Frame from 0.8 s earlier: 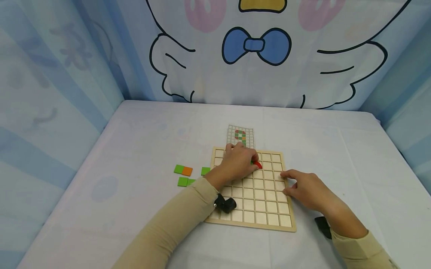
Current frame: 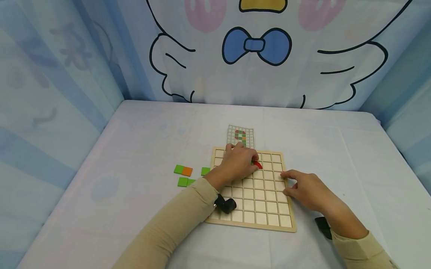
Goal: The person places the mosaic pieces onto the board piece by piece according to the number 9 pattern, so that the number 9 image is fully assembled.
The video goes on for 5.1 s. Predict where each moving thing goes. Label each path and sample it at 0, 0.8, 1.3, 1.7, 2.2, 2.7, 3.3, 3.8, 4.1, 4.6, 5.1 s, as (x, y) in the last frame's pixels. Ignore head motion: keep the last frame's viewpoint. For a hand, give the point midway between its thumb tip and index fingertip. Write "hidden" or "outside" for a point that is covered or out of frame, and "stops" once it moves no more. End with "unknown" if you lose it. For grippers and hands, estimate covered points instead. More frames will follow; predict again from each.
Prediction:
left hand: (258, 164) (256, 161) (244, 160) (234, 160) (223, 160) (213, 159) (209, 160) (208, 164) (207, 166) stops

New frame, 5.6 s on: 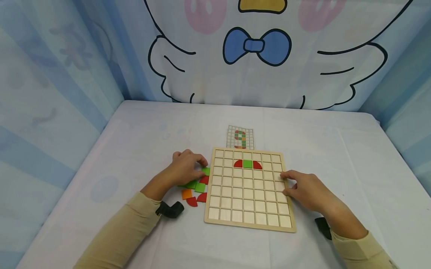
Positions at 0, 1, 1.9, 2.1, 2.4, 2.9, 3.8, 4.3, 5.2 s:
green square tile: (205, 171) (205, 171) (206, 170) (206, 170) (205, 170) (205, 169) (207, 167) (211, 167) (219, 167)
left hand: (208, 170) (207, 169) (207, 168) (207, 168) (207, 168) (207, 169) (209, 166) (213, 166) (221, 166)

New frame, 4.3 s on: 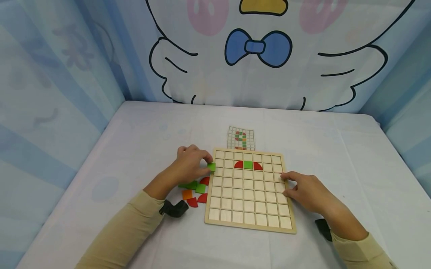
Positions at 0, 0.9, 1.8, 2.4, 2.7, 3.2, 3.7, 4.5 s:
green square tile: (211, 167) (220, 168) (224, 168) (228, 170) (228, 170) (230, 171) (231, 171) (234, 172)
left hand: (213, 167) (221, 167) (226, 167) (229, 168) (230, 168) (231, 169) (232, 170) (235, 172)

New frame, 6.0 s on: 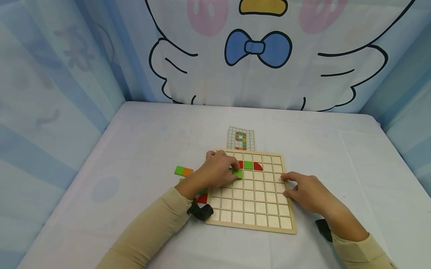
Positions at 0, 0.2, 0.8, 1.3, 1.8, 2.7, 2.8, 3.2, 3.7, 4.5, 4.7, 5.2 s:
left hand: (239, 173) (239, 173) (239, 174) (239, 174) (239, 173) (240, 172) (240, 172) (240, 172) (240, 172) (233, 168) (227, 168) (214, 166)

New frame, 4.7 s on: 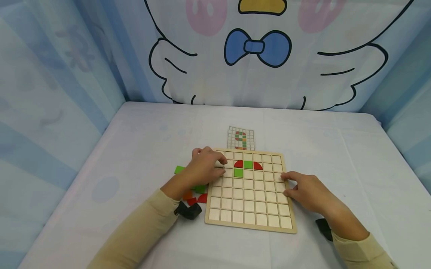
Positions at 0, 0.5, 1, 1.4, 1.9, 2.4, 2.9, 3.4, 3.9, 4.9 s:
orange square tile: (188, 172) (188, 172) (188, 172) (188, 172) (188, 172) (189, 172) (190, 171) (191, 171) (192, 169) (196, 167)
left hand: (227, 167) (214, 166) (205, 166) (197, 167) (189, 171) (188, 170) (191, 170) (192, 170) (193, 169) (197, 167)

